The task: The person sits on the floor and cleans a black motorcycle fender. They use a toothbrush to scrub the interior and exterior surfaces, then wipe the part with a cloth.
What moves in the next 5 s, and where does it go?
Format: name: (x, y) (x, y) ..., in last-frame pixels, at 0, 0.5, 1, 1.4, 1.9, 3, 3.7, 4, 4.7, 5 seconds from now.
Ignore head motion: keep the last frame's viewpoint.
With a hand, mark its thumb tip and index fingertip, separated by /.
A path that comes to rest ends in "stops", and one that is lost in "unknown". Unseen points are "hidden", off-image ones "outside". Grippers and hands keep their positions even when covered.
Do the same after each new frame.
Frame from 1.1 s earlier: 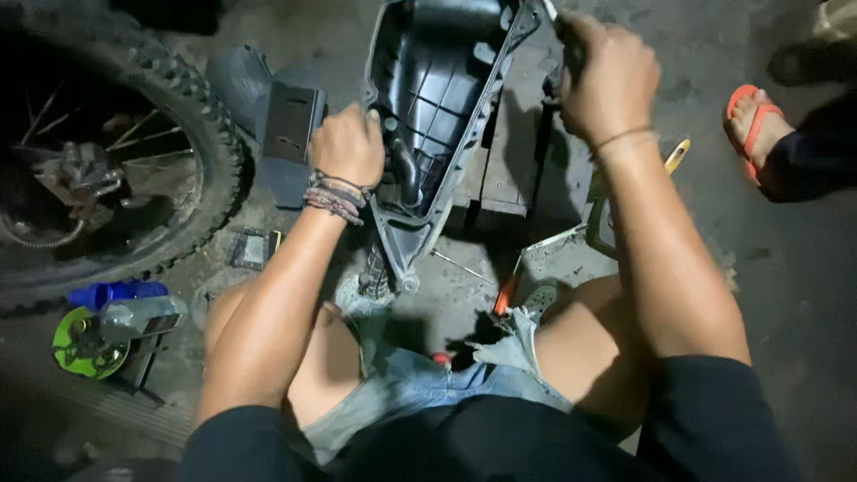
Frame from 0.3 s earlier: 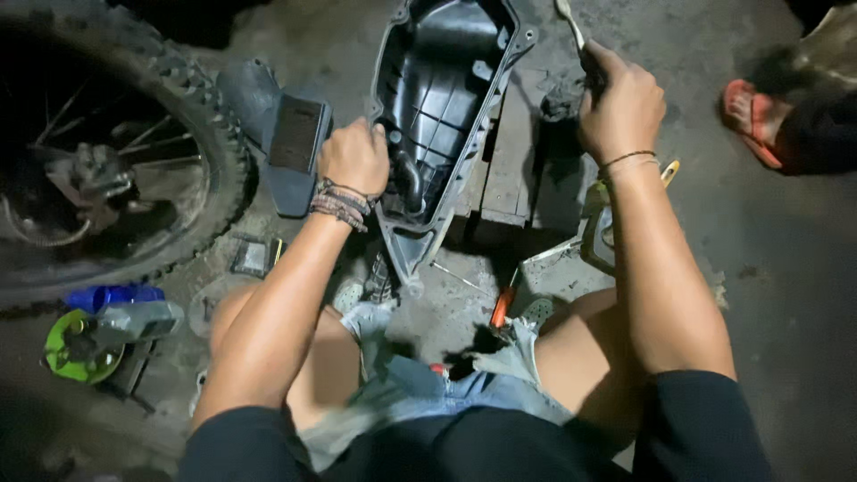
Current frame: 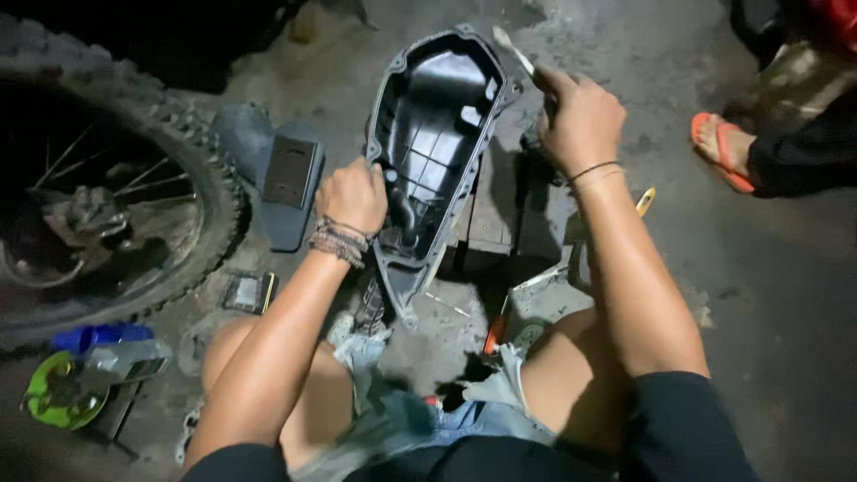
black plastic motorcycle housing: (433, 154) (439, 152) (422, 154) (416, 166) (405, 166) (396, 172) stops
purple and white toothbrush: (533, 72) (519, 58) (542, 89) (549, 110) (548, 118) (493, 227) stops
dark gray cloth: (534, 145) (534, 145) (534, 145) (534, 145) (534, 145) (535, 135) (446, 142) (454, 143) (472, 167) (484, 128)
left hand: (377, 168)/(366, 183) (378, 172)/(368, 184) (367, 165)/(358, 179) (364, 164)/(356, 173) (359, 163)/(349, 180) (356, 168)/(350, 180) (353, 169)/(337, 193) stops
right hand: (549, 107)/(535, 73) (554, 97)/(531, 60) (556, 103)/(551, 79) (556, 125)/(557, 112) (548, 121)/(551, 109) (551, 168)/(547, 135) (447, 158)/(442, 151) (458, 153)/(457, 140) (478, 156)/(458, 154) (485, 120)/(486, 123)

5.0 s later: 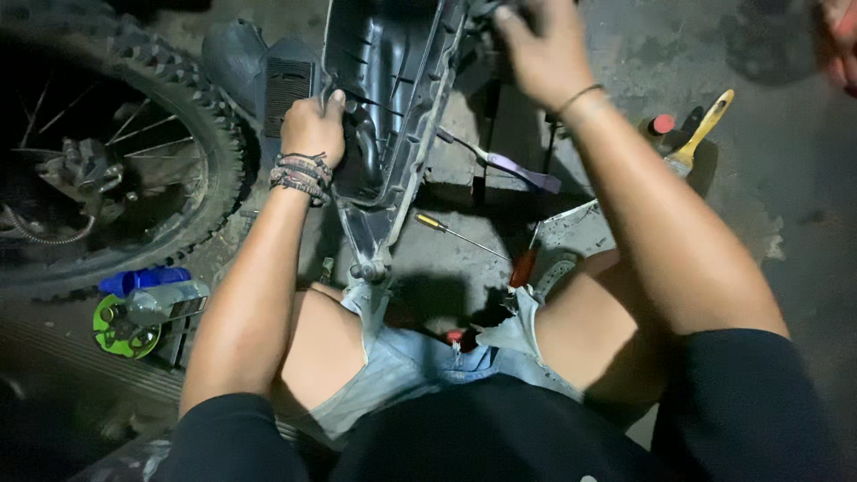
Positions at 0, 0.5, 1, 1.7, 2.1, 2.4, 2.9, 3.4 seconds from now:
black plastic motorcycle housing: (388, 94) (390, 87) (387, 87) (390, 87) (394, 87) (398, 84) (411, 83) (399, 77)
dark gray cloth: (486, 27) (495, 36) (481, 13) (464, 37) (453, 106) (462, 54) (475, 93) (454, 89)
right hand: (497, 12)/(499, 16) (512, 15)/(497, 18) (469, 67)/(452, 13) (476, 68)/(472, 21) (480, 103)/(467, 109) (463, 63)/(468, 77) (511, 96)/(469, 79) (472, 111)/(452, 91)

